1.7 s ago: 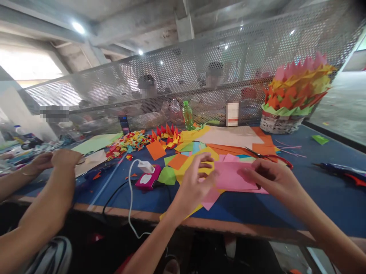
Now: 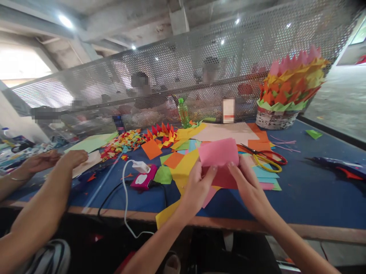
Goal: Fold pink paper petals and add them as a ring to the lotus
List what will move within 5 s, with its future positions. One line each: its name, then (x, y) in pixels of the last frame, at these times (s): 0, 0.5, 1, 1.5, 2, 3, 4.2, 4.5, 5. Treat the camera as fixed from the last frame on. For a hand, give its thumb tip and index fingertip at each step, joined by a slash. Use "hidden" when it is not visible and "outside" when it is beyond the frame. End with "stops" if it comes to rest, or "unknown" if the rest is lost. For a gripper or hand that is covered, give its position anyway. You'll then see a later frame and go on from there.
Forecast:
creased pink paper sheet: (219, 161) (210, 156) (224, 168) (223, 172) (225, 173) (232, 183) (235, 192) (236, 196) (237, 185)
left hand: (218, 163)/(216, 159) (208, 158)/(209, 159) (217, 165)/(213, 163) (219, 169)/(209, 158) (217, 170)/(211, 163) (229, 177)/(223, 181) (214, 173)/(224, 189) (236, 180)/(230, 192) (234, 182)/(228, 191)
right hand: (228, 160)/(226, 163) (228, 165)/(227, 168) (237, 167)/(238, 166) (234, 166)/(237, 167) (233, 171)/(236, 171) (239, 171)/(229, 173) (259, 213)/(244, 202) (262, 218)/(245, 213) (249, 182)/(253, 201)

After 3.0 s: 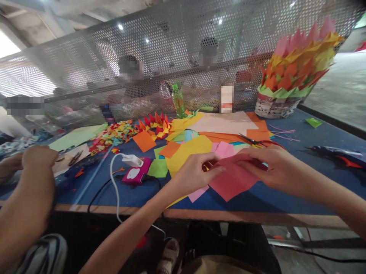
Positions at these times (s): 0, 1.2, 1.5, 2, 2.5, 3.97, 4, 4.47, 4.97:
yellow and red scissors: (262, 145) (262, 145) (262, 145) (262, 145) (262, 145) (262, 145) (262, 145) (270, 141) (279, 210)
creased pink paper sheet: (232, 177) (235, 185) (235, 189) (237, 178) (237, 164) (230, 166) (230, 166) (226, 163) (226, 149)
left hand: (228, 170)/(221, 174) (213, 167)/(223, 182) (237, 174)/(229, 186) (235, 176)/(227, 184) (221, 162)/(217, 160) (220, 168)/(216, 179) (219, 167)/(216, 180) (217, 164)/(213, 176) (216, 154)/(215, 165)
right hand: (239, 164)/(228, 165) (258, 205)/(245, 197) (262, 211)/(244, 207) (250, 175)/(253, 194) (241, 169)/(252, 189) (274, 149)/(277, 147) (271, 150)/(274, 148) (273, 151)/(286, 149) (264, 211)/(257, 227)

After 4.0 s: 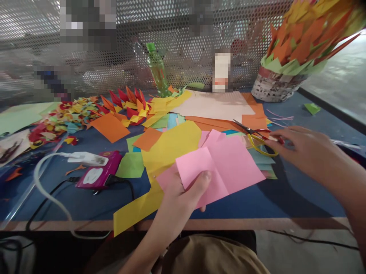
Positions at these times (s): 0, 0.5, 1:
yellow and red scissors: (259, 138) (271, 133) (284, 233)
creased pink paper sheet: (223, 167) (220, 165) (222, 150)
left hand: (210, 171)/(205, 185) (207, 168)/(202, 181) (207, 159)/(205, 169)
right hand: (269, 142)/(272, 139) (270, 143)/(284, 140) (260, 222)/(247, 233)

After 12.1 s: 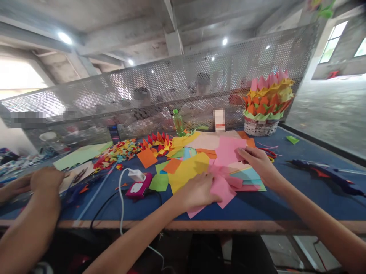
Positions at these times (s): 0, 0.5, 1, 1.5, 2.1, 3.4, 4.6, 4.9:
creased pink paper sheet: (230, 151) (209, 160) (201, 162) (208, 166) (208, 167) (197, 167) (196, 165) (202, 166)
small pink paper rectangle: (196, 209) (194, 202) (194, 202) (194, 202) (194, 202) hidden hidden hidden
right hand: (235, 150)/(233, 150) (215, 164)/(216, 168) (208, 167)/(212, 171) (209, 171)/(211, 169) (208, 170)/(210, 169) (202, 165)/(205, 172) (198, 161)/(205, 170) (201, 164)/(210, 171)

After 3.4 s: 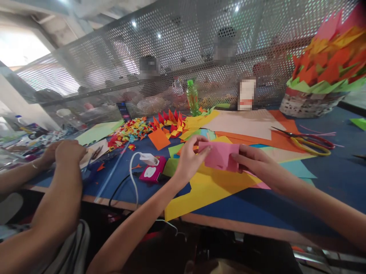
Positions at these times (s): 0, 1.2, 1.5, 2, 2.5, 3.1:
creased pink paper sheet: (221, 156) (221, 154) (229, 156) (232, 157) (225, 154) (228, 157)
left hand: (212, 146)/(206, 144) (215, 149)/(212, 141) (223, 167)/(229, 142) (226, 170)/(232, 145) (223, 157)/(221, 155) (220, 167)/(220, 142)
right hand: (229, 154)/(231, 162) (226, 149)/(232, 160) (229, 153)/(239, 163) (229, 155)/(240, 165) (231, 152)/(233, 160) (232, 152)/(242, 164)

